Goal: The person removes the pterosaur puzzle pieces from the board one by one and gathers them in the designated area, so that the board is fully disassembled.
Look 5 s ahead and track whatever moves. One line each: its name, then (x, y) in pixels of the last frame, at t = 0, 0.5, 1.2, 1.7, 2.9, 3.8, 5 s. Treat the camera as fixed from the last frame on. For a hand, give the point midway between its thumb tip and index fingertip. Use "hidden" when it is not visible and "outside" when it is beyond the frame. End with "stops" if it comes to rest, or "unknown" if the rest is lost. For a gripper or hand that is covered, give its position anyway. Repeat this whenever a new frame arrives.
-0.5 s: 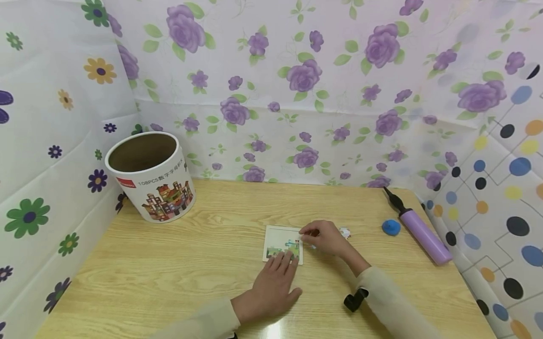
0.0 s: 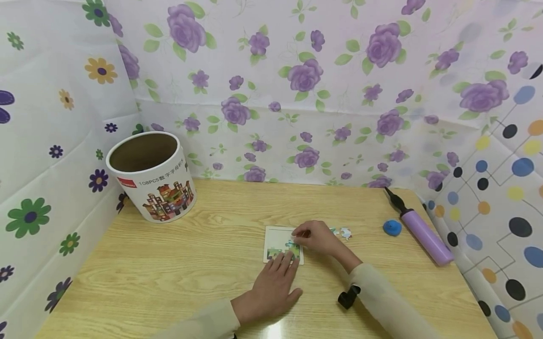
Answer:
white, teal and green puzzle piece: (293, 244) (293, 244) (293, 244) (292, 244) (337, 239) (349, 247) hidden
right hand: (290, 236) (287, 239) (287, 238) (288, 235) (331, 232) (342, 240) (318, 233)

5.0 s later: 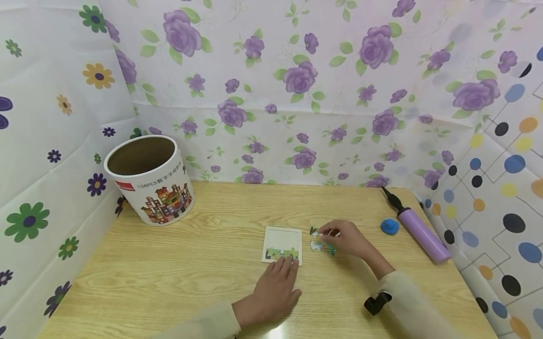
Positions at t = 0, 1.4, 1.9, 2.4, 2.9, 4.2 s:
green puzzle piece with dark corner: (271, 254) (271, 254) (270, 254) (270, 254) (279, 248) (316, 259)
right hand: (316, 233) (268, 244) (267, 247) (267, 246) (276, 238) (313, 249)

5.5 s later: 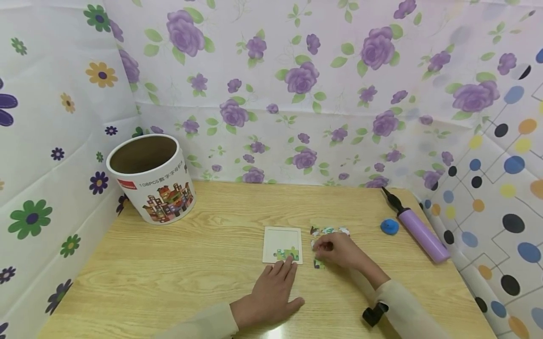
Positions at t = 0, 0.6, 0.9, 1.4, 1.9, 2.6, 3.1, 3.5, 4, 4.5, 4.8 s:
light green puzzle piece: (282, 254) (282, 254) (282, 254) (282, 254) (282, 256) (282, 252) (294, 248) (311, 248) (325, 255) (334, 262) (334, 263)
right hand: (310, 249) (291, 242) (280, 241) (275, 248) (275, 249) (276, 244) (290, 239) (304, 241) (319, 246) (327, 255) (327, 257)

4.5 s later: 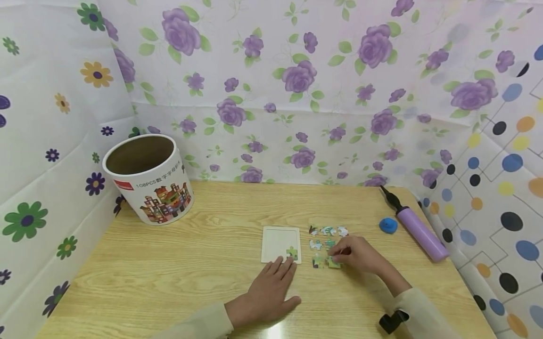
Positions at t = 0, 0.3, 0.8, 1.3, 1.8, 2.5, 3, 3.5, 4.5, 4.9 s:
green corner puzzle piece: (293, 252) (293, 252) (293, 252) (293, 252) (293, 252) (292, 254) (292, 254) (295, 249) (333, 252) (349, 256)
right hand: (326, 254) (326, 256) (325, 257) (322, 249) (300, 244) (287, 244) (287, 247) (292, 241) (327, 242) (342, 246)

